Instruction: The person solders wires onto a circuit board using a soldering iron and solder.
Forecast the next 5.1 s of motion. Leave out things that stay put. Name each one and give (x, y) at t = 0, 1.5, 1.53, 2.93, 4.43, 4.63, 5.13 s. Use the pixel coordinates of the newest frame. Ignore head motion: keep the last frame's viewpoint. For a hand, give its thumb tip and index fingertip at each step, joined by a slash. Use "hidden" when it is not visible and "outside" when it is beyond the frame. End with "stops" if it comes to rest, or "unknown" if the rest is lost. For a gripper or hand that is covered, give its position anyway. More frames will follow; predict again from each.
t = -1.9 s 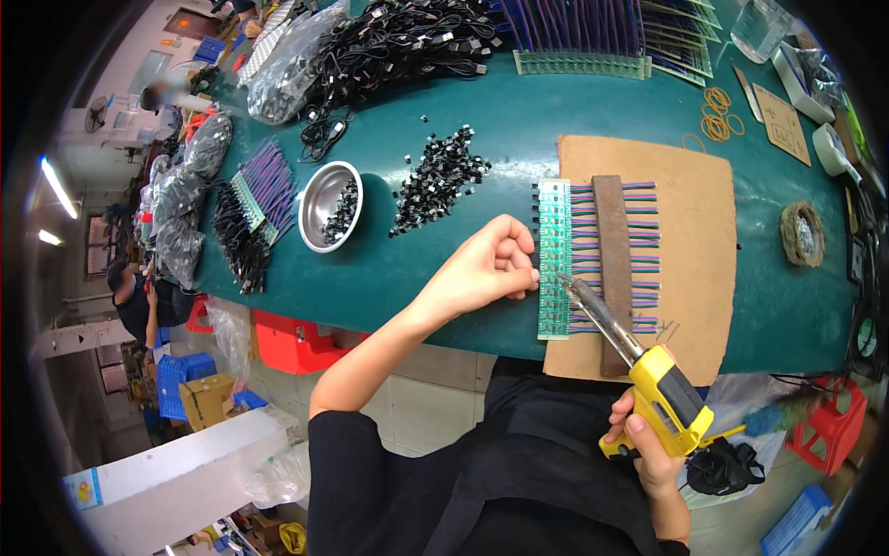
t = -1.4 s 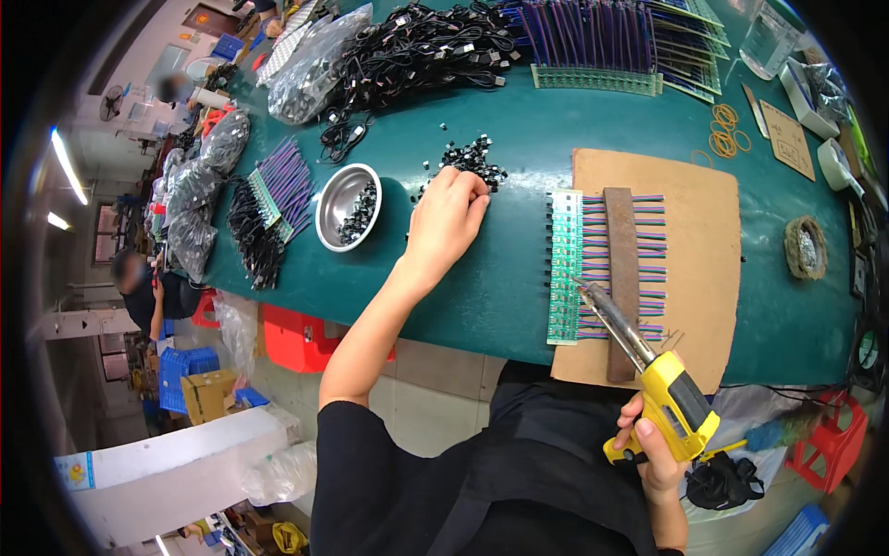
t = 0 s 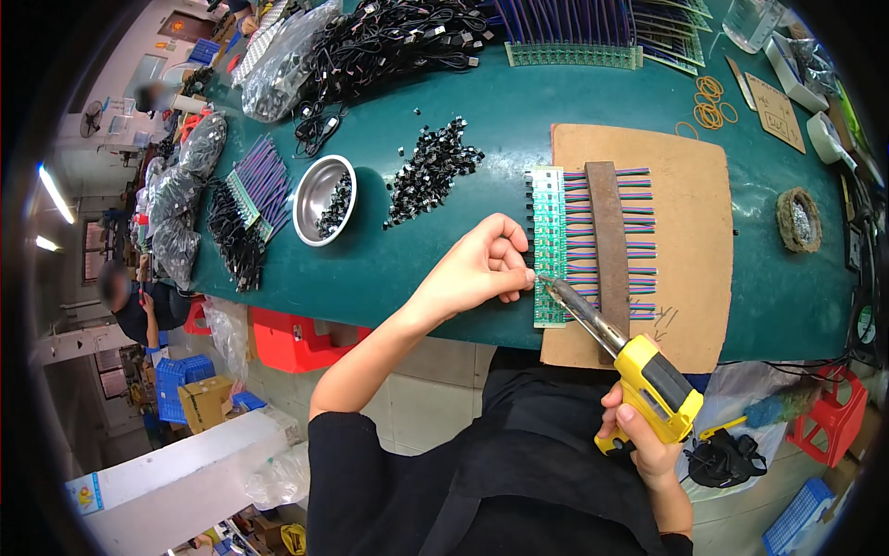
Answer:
yellow soldering gun: (643, 371) (658, 370) (660, 372) (641, 382) (640, 375) (641, 374) (793, 301)
left hand: (532, 276)/(521, 249) (471, 173)/(465, 164) (470, 171)/(464, 163) (528, 289)/(519, 262) (531, 274)/(521, 257) stops
right hand: (623, 407)/(625, 368) (636, 411)/(645, 362) (635, 412)/(645, 363) (623, 418)/(633, 366) (621, 412)/(625, 371) (621, 412)/(624, 374) (785, 318)/(817, 285)

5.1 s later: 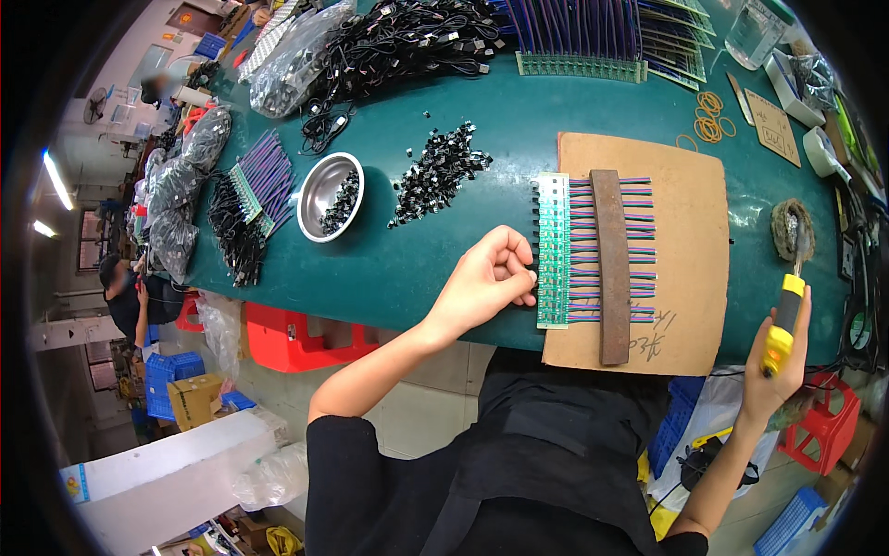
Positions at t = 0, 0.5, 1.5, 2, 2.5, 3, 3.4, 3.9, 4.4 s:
yellow soldering gun: (788, 306) (787, 303) (735, 373) (695, 379) (681, 379) (667, 384) (652, 386) (648, 390) (647, 393)
left hand: (533, 274)/(524, 261) (511, 258)/(511, 254) (481, 160)/(480, 154) (470, 167)/(471, 158) (498, 142)/(496, 133) (517, 284)/(524, 278) (534, 302)/(524, 278) stops
right hand: (780, 323)/(811, 290) (785, 351)/(804, 286) (713, 409)/(724, 360) (677, 415)/(691, 358) (662, 415)/(685, 351) (652, 422)/(660, 365) (635, 423)/(648, 366) (633, 425)/(648, 367) (629, 429)/(647, 368)

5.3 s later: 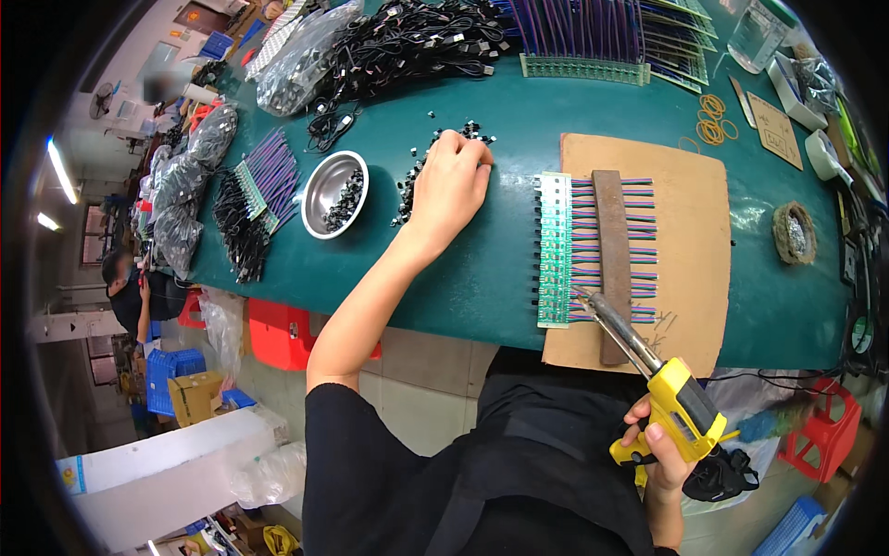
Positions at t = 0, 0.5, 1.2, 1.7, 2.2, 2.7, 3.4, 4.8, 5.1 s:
yellow soldering gun: (671, 391) (663, 394) (645, 397) (645, 399) (652, 403) (864, 371) (820, 240) (712, 217) (734, 232)
black USB cable: hidden hidden hidden hidden hidden hidden (541, 74) (635, 251) (530, 197)
small black component: hidden (526, 299) (538, 314) (537, 314) (536, 313) (536, 312) (536, 312) hidden hidden
left hand: (486, 165)/(484, 156) (520, 299)/(526, 289) (535, 312)/(525, 288) (534, 312)/(526, 290) unknown
right hand: (652, 427)/(667, 373) (649, 431)/(662, 370) (627, 431)/(643, 374) (626, 436)/(648, 372) (636, 437)/(657, 375) (836, 407)/(848, 374) (798, 282)/(801, 238) (682, 259)/(728, 172) (703, 289)/(715, 218)

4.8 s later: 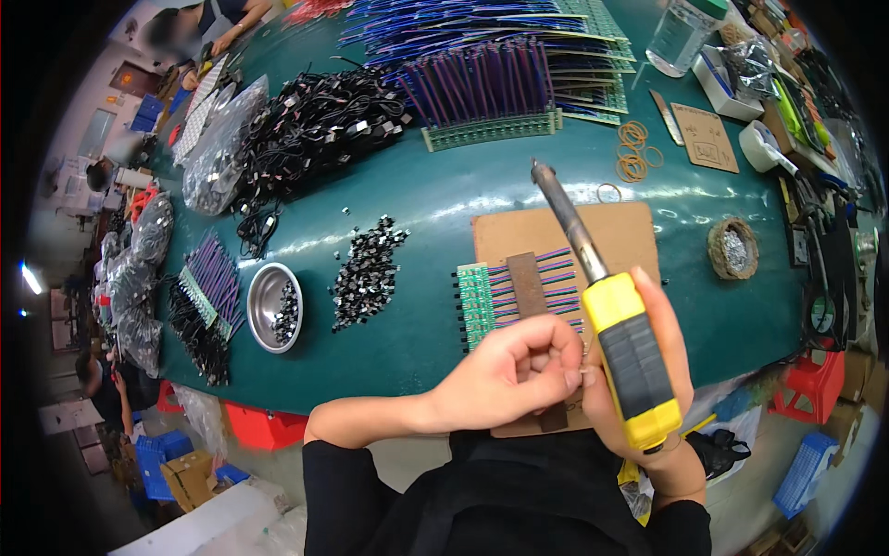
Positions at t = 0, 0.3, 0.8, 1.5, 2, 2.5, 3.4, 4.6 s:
yellow soldering gun: (621, 322) (652, 316) (588, 341) (582, 343) (594, 333) (582, 332) (598, 329) (654, 294)
black USB cable: (545, 367) (447, 303) (448, 286) (449, 283) (451, 283) (447, 269) (448, 262) hidden
left hand: (575, 374)/(569, 368) (489, 303)/(485, 297) (470, 280)/(464, 276) (469, 281)/(462, 277) (468, 282)/(464, 277) (468, 273)/(457, 275) (469, 274)/(457, 275) (448, 309)/(428, 282)
right hand: (593, 363)/(638, 275) (616, 385)/(633, 298) (573, 384)/(566, 363) (562, 391)/(562, 358) (574, 379)/(572, 343) (563, 377)/(562, 348) (574, 375)/(574, 346) (609, 342)/(624, 296)

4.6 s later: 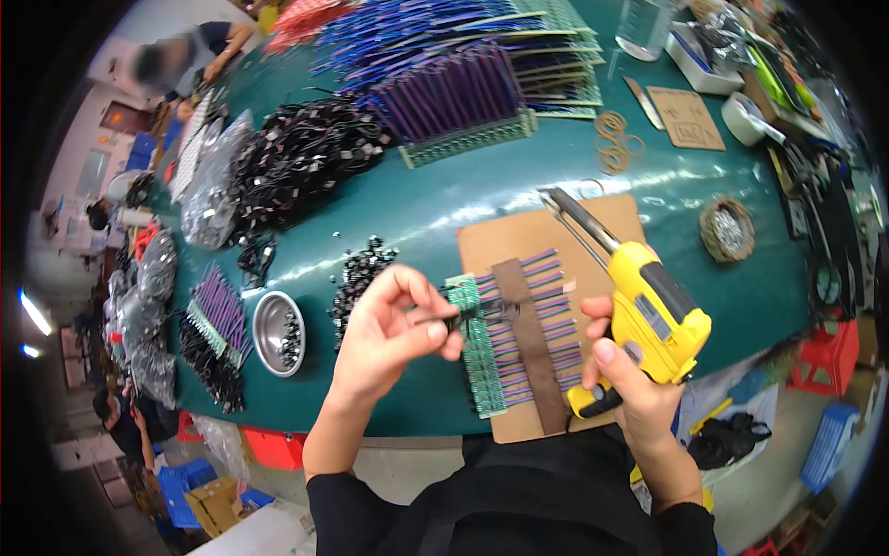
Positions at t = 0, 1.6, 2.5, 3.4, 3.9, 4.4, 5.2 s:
yellow soldering gun: (642, 289) (595, 336) (583, 358) (583, 354) (576, 355) (594, 349) (667, 328)
black USB cable: (465, 316) (492, 393) (436, 306) (437, 308) (438, 307) (423, 316) (401, 331)
left hand: (438, 323)/(417, 298) (547, 385)/(543, 377) (464, 301)/(457, 299) (465, 301)/(458, 299) (465, 291)/(454, 294) (462, 288)/(453, 290) (312, 151)/(307, 146)
right hand: (599, 342)/(612, 294) (564, 380)/(608, 294) (565, 404)/(564, 373) (564, 401)/(565, 357) (557, 401)/(559, 361) (573, 393)/(571, 366) (651, 375)/(646, 339)

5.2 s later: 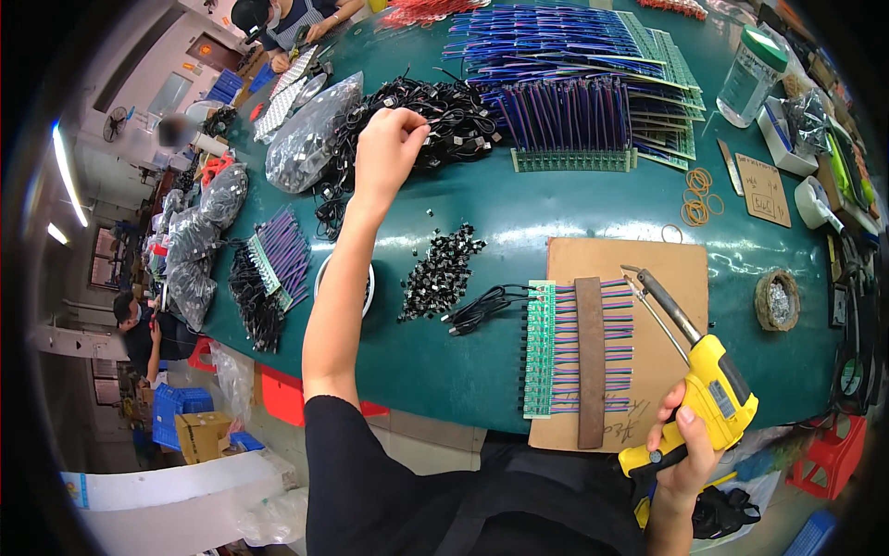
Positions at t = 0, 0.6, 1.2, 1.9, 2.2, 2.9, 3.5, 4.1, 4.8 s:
yellow soldering gun: (710, 368) (674, 354) (651, 368) (652, 378) (634, 394) (633, 394) (636, 391) (625, 392) (658, 380)
black USB cable: (414, 135) (549, 424) (564, 400) (508, 312) (518, 310) stops
left hand: (425, 129)/(420, 123) (601, 389)/(599, 392) (594, 403)/(594, 391) (528, 308)/(525, 306) stops
right hand: (688, 407)/(689, 375) (628, 392)/(690, 322) (618, 396)/(661, 341) (625, 415)/(627, 384) (609, 431)/(616, 393) (604, 427)/(633, 369) (610, 427)/(629, 373) (598, 428)/(625, 369) (630, 417)/(631, 392)

